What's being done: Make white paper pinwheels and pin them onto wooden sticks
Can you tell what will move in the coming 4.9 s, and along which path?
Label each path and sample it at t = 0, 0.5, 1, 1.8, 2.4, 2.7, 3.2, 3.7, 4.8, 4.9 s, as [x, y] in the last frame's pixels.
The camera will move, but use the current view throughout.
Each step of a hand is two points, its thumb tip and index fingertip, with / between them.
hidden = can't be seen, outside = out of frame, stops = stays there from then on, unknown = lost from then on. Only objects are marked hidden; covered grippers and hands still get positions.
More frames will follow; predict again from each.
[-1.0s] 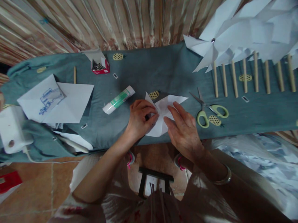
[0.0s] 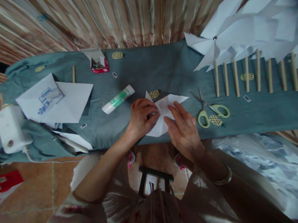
white paper pinwheel: [161, 114] [162, 114] [161, 114] [160, 114] [160, 112] [162, 111] [158, 118] [156, 121] [153, 121] [155, 119]
left hand: [159, 113]/[158, 116] [159, 114]/[158, 116] [160, 114]/[158, 116] [146, 107]/[148, 104] [142, 120]/[145, 118] [146, 113]/[150, 113] [146, 111]/[157, 112] [160, 127]/[158, 117] [157, 124]/[154, 116] [155, 123]/[152, 115]
right hand: [170, 125]/[162, 120] [170, 125]/[161, 119] [170, 125]/[161, 116] [164, 128]/[158, 117] [167, 125]/[159, 118] [168, 119]/[160, 117] [166, 125]/[157, 121] [164, 134]/[155, 121] [154, 152]/[154, 129] [165, 142]/[177, 111]

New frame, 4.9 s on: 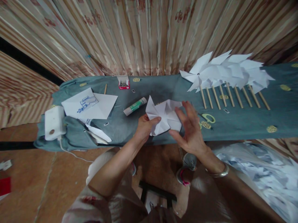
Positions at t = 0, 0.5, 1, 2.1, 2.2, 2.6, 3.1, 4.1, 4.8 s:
white paper pinwheel: [162, 117] [168, 117] [167, 118] [164, 117] [163, 115] [141, 103] [111, 99] [115, 100] [118, 100]
left hand: [163, 118]/[160, 115] [168, 119]/[163, 116] [168, 120]/[164, 116] [164, 118]/[161, 114] [162, 117]/[160, 113] [141, 104]/[138, 103] [115, 101]/[110, 98] [116, 103]/[113, 101] [119, 102]/[116, 103]
right hand: [169, 131]/[176, 108] [170, 119]/[170, 108] [167, 119]/[168, 113] [164, 116]/[166, 111] [166, 114]/[167, 108] [168, 98]/[167, 100] unknown

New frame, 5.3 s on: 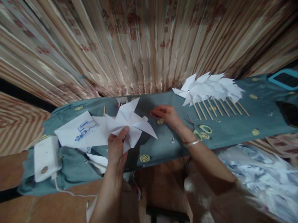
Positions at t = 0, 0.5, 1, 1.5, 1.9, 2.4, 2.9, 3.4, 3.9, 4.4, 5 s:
white paper pinwheel: [128, 125] [158, 127] [163, 125] [168, 126] [170, 127] [170, 128] [169, 128] [168, 130] [169, 130] [171, 133] [175, 138]
metal thumbtack: hidden hidden hidden [177, 131] [172, 130] [172, 130] [172, 131] [171, 133] [172, 133] [173, 136] [176, 139]
left hand: [131, 127]/[126, 126] [158, 128]/[154, 126] [163, 127]/[160, 124] [169, 128]/[166, 126] [172, 129]/[169, 128] [172, 130]/[169, 128] [171, 132]/[169, 130] [170, 134]/[170, 134] [172, 135]/[169, 135] [175, 136]/[171, 135] [177, 139]/[173, 139]
right hand: [152, 111]/[152, 115] [181, 131]/[175, 130] [183, 131]/[179, 131] [181, 133]/[179, 134] [176, 132]/[174, 132] [175, 132]/[176, 132] [174, 133]/[175, 132] [172, 135]/[174, 134] [172, 135]/[175, 134] [174, 136]/[177, 125] [177, 140]/[178, 138]

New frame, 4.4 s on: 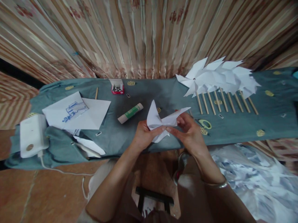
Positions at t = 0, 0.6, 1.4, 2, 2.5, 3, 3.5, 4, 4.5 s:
white paper pinwheel: [164, 125] [168, 130] [166, 130] [166, 131] [165, 131] [166, 131] [167, 129] [167, 129] [167, 133]
metal thumbtack: [166, 128] [168, 131] hidden hidden hidden hidden [167, 128] [167, 129] [167, 134]
left hand: [167, 128]/[164, 127] [170, 131]/[165, 130] [167, 129]/[165, 128] [169, 130]/[166, 129] [169, 129]/[165, 129] [168, 128]/[165, 129] [168, 129]/[164, 127] [169, 130]/[164, 127] [172, 134]/[165, 129]
right hand: [167, 128]/[172, 116] [168, 133]/[171, 131] [168, 132]/[169, 129] [169, 132]/[170, 130] [168, 131]/[171, 129] [168, 129]/[171, 129] [168, 129]/[168, 128] [168, 130]/[168, 128] [168, 134]/[168, 132]

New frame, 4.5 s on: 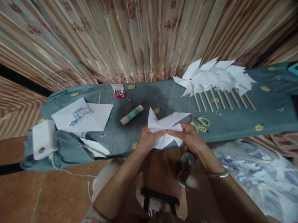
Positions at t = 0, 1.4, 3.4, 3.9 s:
white paper pinwheel: [166, 130] [161, 129] [174, 118] [184, 128]
wooden stick: [100, 98] [100, 98] hidden [137, 127]
left hand: [170, 131]/[164, 127] [163, 132]/[158, 127] unknown
right hand: [167, 131]/[167, 129] [164, 128]/[164, 126] [176, 118]/[173, 116] [187, 130]/[181, 124]

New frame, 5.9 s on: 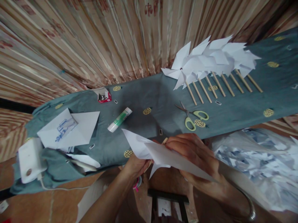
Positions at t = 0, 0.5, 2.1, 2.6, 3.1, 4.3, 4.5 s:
white paper pinwheel: [162, 156] [164, 144] [161, 155] [161, 149] [160, 147] [153, 140] [153, 140]
wooden stick: hidden hidden [166, 142] [166, 140] hidden [157, 177] [159, 176]
right hand: [173, 155]/[165, 147] [168, 142]/[166, 143] [174, 155]/[167, 148] [171, 146]/[166, 146] [169, 146]/[165, 146] [152, 143]/[156, 138] [153, 143]/[157, 141]

